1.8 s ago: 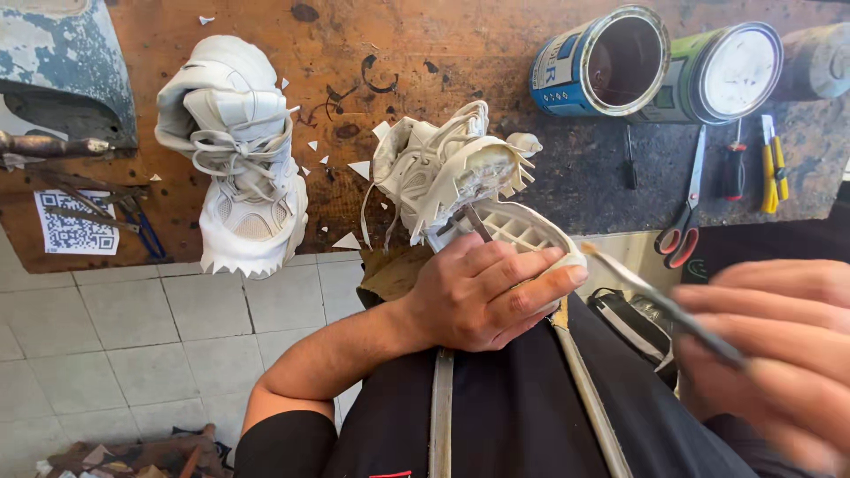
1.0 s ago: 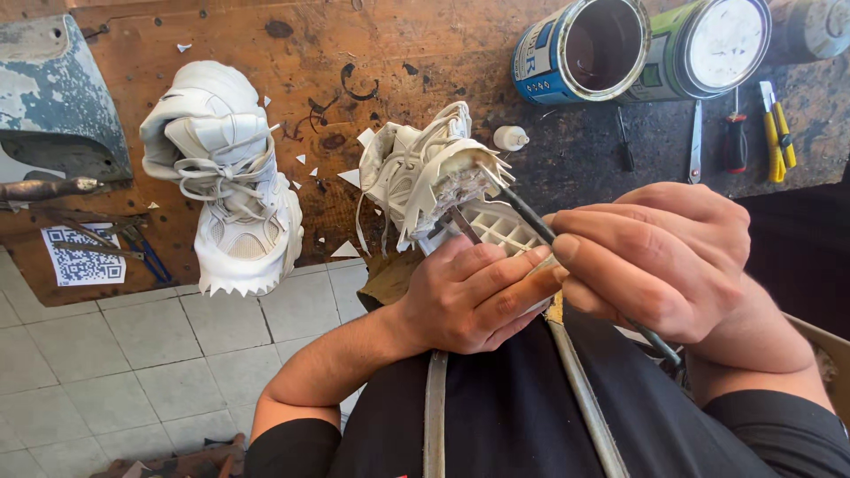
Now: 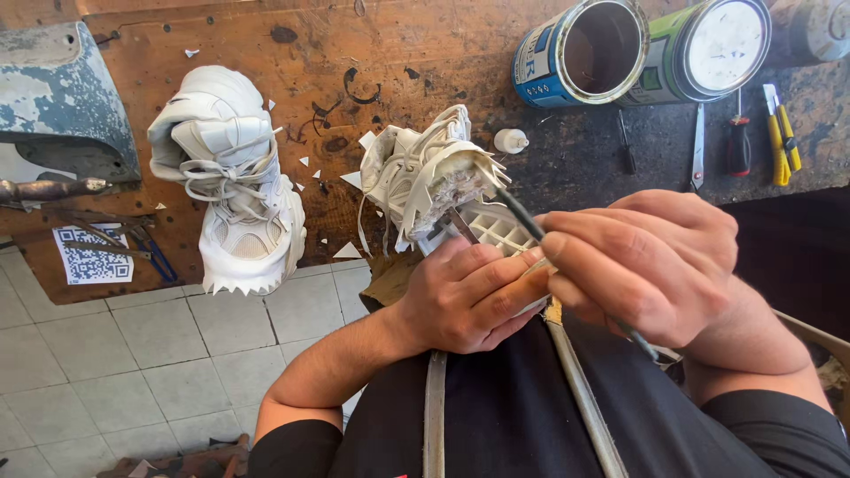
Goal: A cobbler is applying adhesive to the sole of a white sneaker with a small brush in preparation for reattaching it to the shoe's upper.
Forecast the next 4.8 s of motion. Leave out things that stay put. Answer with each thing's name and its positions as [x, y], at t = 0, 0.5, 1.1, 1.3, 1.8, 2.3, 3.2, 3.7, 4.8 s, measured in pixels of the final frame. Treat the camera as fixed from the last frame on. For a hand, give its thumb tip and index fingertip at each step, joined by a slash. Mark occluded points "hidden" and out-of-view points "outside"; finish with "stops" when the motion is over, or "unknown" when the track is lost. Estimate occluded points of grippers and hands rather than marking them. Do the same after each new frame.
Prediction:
white sneaker with peeled-back sole: [452, 199] [453, 200] [453, 200] [454, 200] [451, 201] [443, 197] [455, 201] [467, 199] [433, 189]
small dark-handled glue brush: [564, 260] [556, 249] [573, 244] [572, 250] [564, 243] [562, 228] [753, 110] [676, 46] [706, 255]
left hand: [540, 306]/[547, 273] [539, 306]/[550, 277] [538, 303]/[553, 271] [540, 303]/[551, 270] [539, 299]/[549, 267] [538, 290]/[550, 260] [540, 277]/[546, 245] stops
right hand: [552, 280]/[555, 242] [541, 273]/[543, 229] [572, 254]/[562, 227] [566, 269]/[560, 233] [557, 257]/[552, 228] [559, 247]/[547, 211] [796, 102]/[752, 111] [669, 30]/[645, 69] [737, 266]/[733, 326]

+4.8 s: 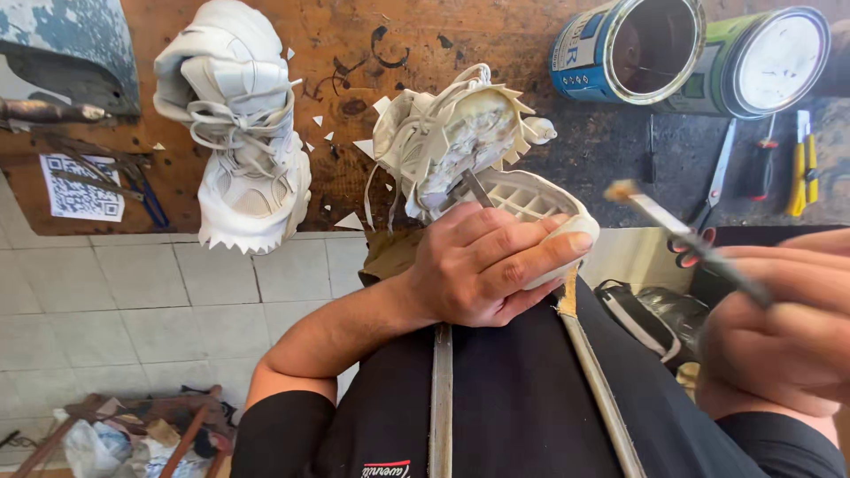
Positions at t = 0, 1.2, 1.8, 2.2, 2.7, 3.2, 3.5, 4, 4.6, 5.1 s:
small dark-handled glue brush: [737, 276] [642, 221] [641, 224] [612, 210] [644, 227] [633, 173] [636, 201] [617, 185] [646, 192] [653, 220]
right hand: [768, 293]/[753, 352] [650, 267]/[656, 228] [651, 275]/[654, 229] [606, 239]/[617, 214] [656, 265]/[662, 232] [636, 219]/[650, 192] [644, 252]/[655, 212] [622, 237]/[623, 193] [640, 258]/[654, 213] [648, 276]/[659, 224]

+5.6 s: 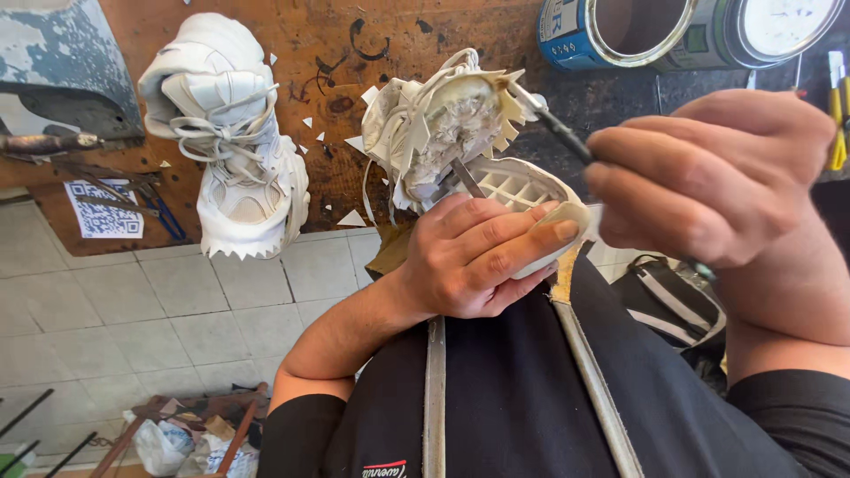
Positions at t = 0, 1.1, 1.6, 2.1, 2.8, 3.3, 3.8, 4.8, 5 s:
white sneaker with peeled-back sole: [458, 158] [480, 170] [464, 168] [467, 162] stops
small dark-handled glue brush: [604, 174] hidden hidden [696, 208] [646, 153] [583, 158] [622, 150] [598, 142] [640, 165]
left hand: [551, 261]/[563, 229] [535, 274]/[540, 251] [536, 272]/[546, 248] [546, 269]/[561, 244] stops

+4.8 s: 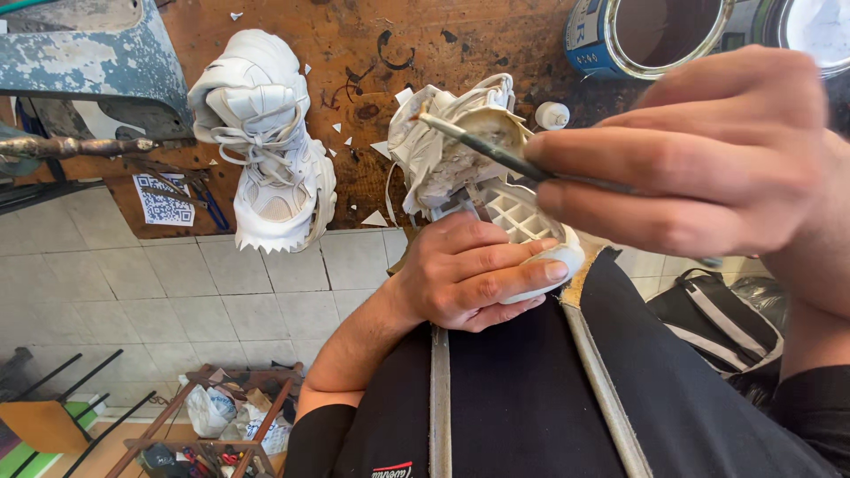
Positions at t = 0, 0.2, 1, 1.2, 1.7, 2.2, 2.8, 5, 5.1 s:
white sneaker with peeled-back sole: [471, 179] [473, 182] [480, 180] [479, 181] [481, 181] [483, 182] [479, 181] [457, 212] [456, 210]
small dark-handled glue brush: [564, 186] [610, 208] [625, 180] [647, 212] [640, 229] [627, 241] [596, 214] outside outside
left hand: [540, 291]/[556, 270] [544, 291]/[558, 271] [544, 293]/[559, 271] [544, 295]/[563, 273] [546, 295]/[566, 272] [547, 296]/[567, 274] [538, 291]/[556, 269] [460, 338]/[470, 262] [460, 336]/[470, 260]
right hand: [577, 192]/[545, 196] [648, 264]/[606, 225] [609, 196]/[594, 183] [664, 280]/[640, 223] [649, 286]/[627, 235] [619, 265]/[622, 248] [603, 221]/[586, 222] outside/[766, 7] outside/[749, 13]

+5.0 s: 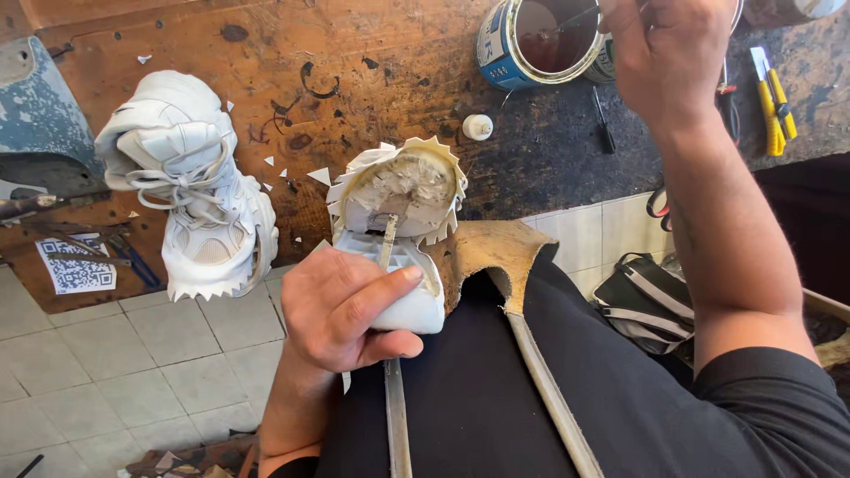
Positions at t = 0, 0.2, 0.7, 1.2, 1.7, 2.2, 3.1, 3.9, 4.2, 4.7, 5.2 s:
white sneaker with peeled-back sole: [392, 226] [391, 224] [374, 216] [362, 220] [352, 224] [352, 225] [349, 231] [349, 230] [351, 232] stops
small dark-handled glue brush: [608, 5] [600, 10] [583, 96] [563, 205] [483, 181] [479, 170] [475, 141] [491, 172] [484, 142] [519, 169] [510, 183]
right hand: outside/[621, 24] outside/[610, 30] [747, 22]/[728, 28] [589, 229]/[586, 215] [494, 188]/[483, 180] [483, 168]/[480, 164] [483, 155]/[482, 144] [500, 174]/[490, 167] [498, 154]/[487, 147] [532, 178]/[522, 174] [513, 192]/[500, 184]

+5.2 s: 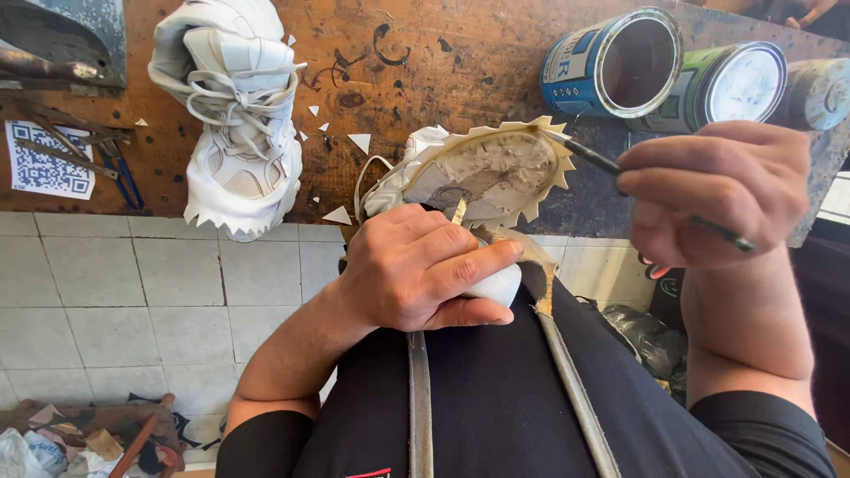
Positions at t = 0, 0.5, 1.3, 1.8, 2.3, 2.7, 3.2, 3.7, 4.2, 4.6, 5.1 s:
white sneaker with peeled-back sole: [466, 191] [488, 187] [515, 181] [509, 175] [474, 183] [453, 187] [445, 191] stops
small dark-handled glue brush: [637, 182] [744, 152] [688, 73] [737, 95] [667, 229] [587, 179] [562, 188] [565, 188] [571, 160] [581, 189] [599, 149]
left hand: [509, 317]/[516, 246] [507, 298]/[517, 234] [514, 293]/[516, 231] [520, 288]/[521, 225] [511, 296]/[518, 230] [514, 310]/[520, 240] [507, 314]/[515, 244] stops
right hand: [642, 191]/[621, 182] [830, 169]/[772, 157] [699, 50]/[702, 78] [817, 74]/[781, 115] [709, 245]/[674, 240] [596, 194]/[586, 179] [574, 205]/[563, 186] [584, 193]/[566, 191] [589, 175]/[576, 170] [595, 204]/[578, 190] [614, 171]/[603, 164]

